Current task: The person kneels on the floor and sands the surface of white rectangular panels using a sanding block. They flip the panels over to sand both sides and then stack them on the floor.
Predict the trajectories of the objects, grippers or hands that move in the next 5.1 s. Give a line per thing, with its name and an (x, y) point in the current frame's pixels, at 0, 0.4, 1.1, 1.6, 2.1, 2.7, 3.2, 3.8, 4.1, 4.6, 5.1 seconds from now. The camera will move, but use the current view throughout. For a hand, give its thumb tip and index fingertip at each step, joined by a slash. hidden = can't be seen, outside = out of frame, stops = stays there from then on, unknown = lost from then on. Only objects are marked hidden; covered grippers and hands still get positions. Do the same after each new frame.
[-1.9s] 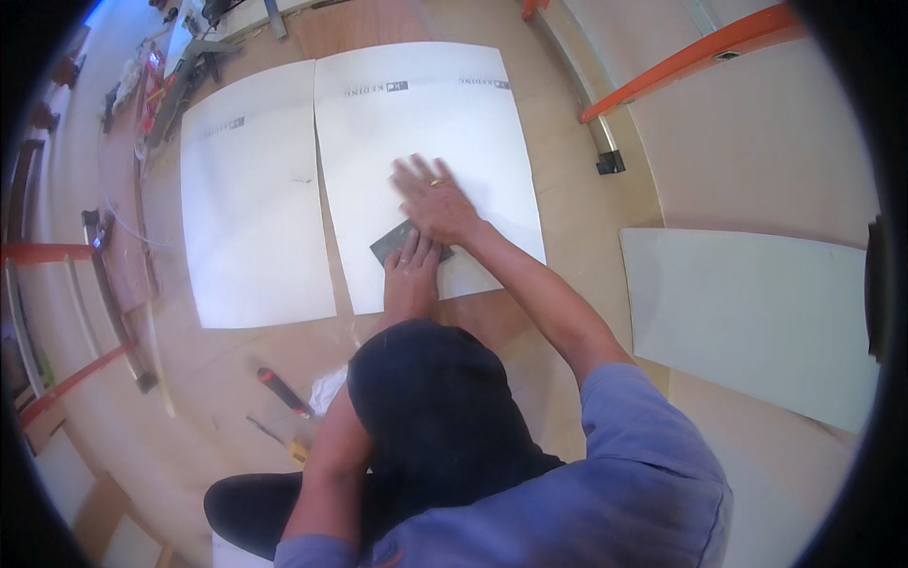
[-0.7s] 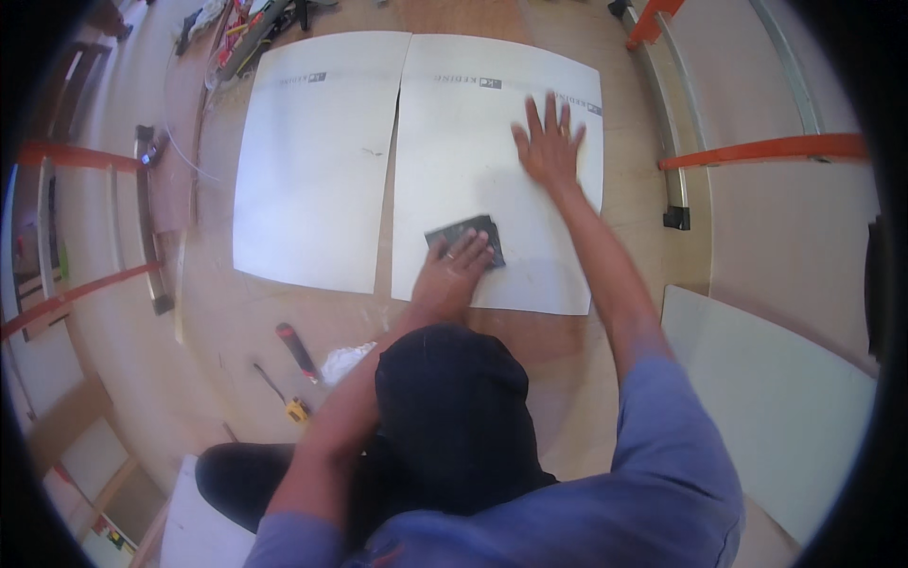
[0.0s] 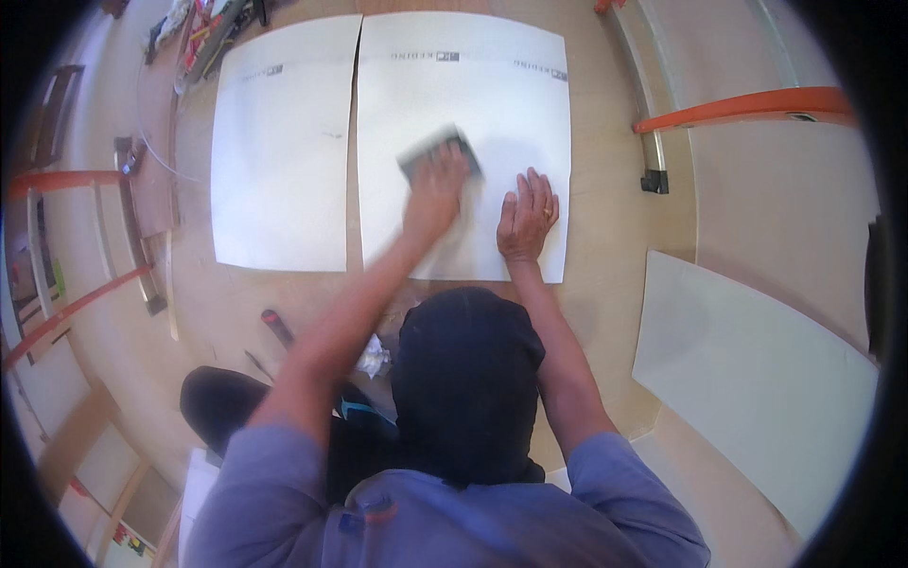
dark gray sandpaper pad: (438, 159) (444, 157) (372, 119) (396, 103) (371, 161) (462, 191) (492, 229) (459, 130) (455, 198) (468, 197) (494, 241)
left hand: (449, 191)/(462, 166) (452, 183)/(463, 157) (392, 159)/(398, 131) (396, 121)/(407, 103) (361, 189)/(368, 167) (454, 205)/(460, 181) (487, 237)/(500, 214) (460, 162)/(479, 147) (448, 177)/(455, 170) (482, 182)/(462, 187) (488, 214)/(474, 217)
right hand: (513, 195)/(524, 177) (510, 197)/(524, 179) (503, 190)/(518, 172) (509, 192)/(526, 173) (543, 215)/(578, 202) (513, 173)/(541, 169) (536, 180)/(563, 178) unknown

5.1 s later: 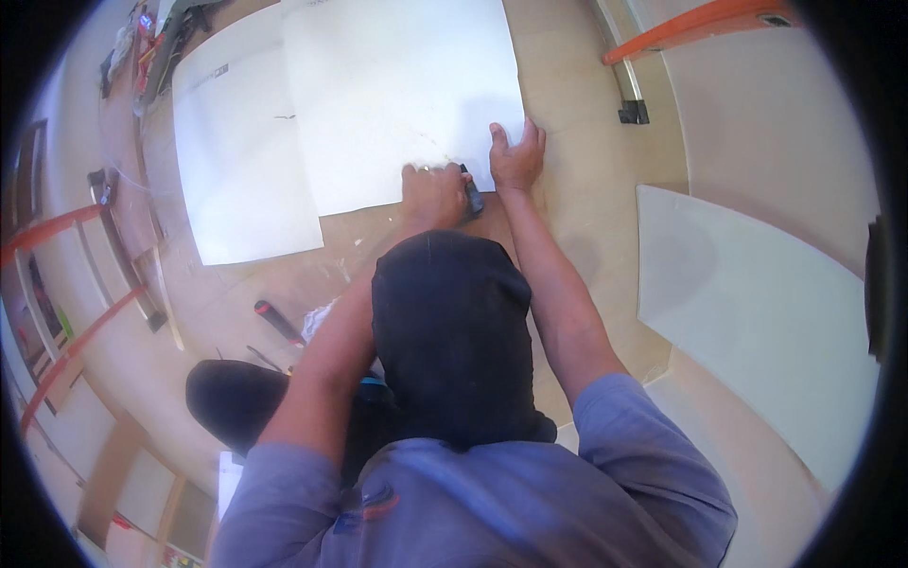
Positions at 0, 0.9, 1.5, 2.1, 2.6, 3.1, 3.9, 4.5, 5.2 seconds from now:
dark gray sandpaper pad: (465, 193) (436, 146) (422, 164) (465, 200) (422, 150) (439, 165) (463, 199) (392, 229) (355, 197)
white rectangular panel: (406, 82) (401, 84) (403, 89) (401, 83) (408, 84) (402, 82) (405, 80) (461, 83) (461, 73)
left hand: (455, 166)/(441, 172) (428, 132)/(423, 138) (439, 158)/(427, 170) (449, 166)/(439, 175) (430, 135)/(417, 145) (432, 144)/(422, 153) (462, 183)/(446, 187) (386, 201)/(383, 197) (348, 168)/(338, 186)
right hand: (493, 124)/(524, 117) (493, 124)/(525, 116) (493, 133)/(524, 125) (490, 125)/(521, 118) (497, 126)/(526, 120) (497, 122)/(523, 116) (498, 123)/(523, 117) (414, 164)/(416, 128) (418, 157)/(427, 120)

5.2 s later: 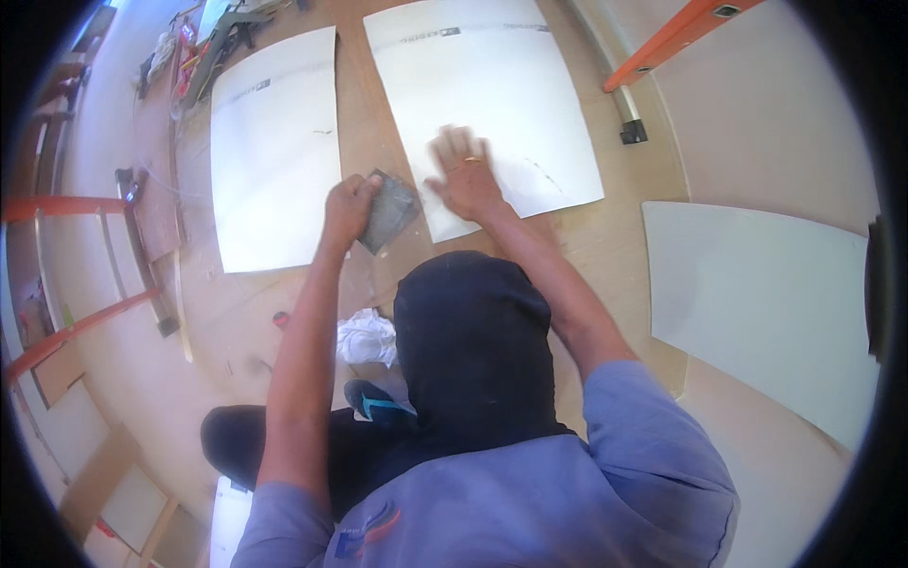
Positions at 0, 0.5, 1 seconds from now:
dark gray sandpaper pad: (386, 210) (397, 125) (421, 107)
left hand: (381, 181)/(370, 200) (398, 114)/(389, 121) (425, 112)/(424, 115)
right hand: (443, 178)/(451, 145) (468, 163)/(469, 133) (486, 164)/(488, 133)

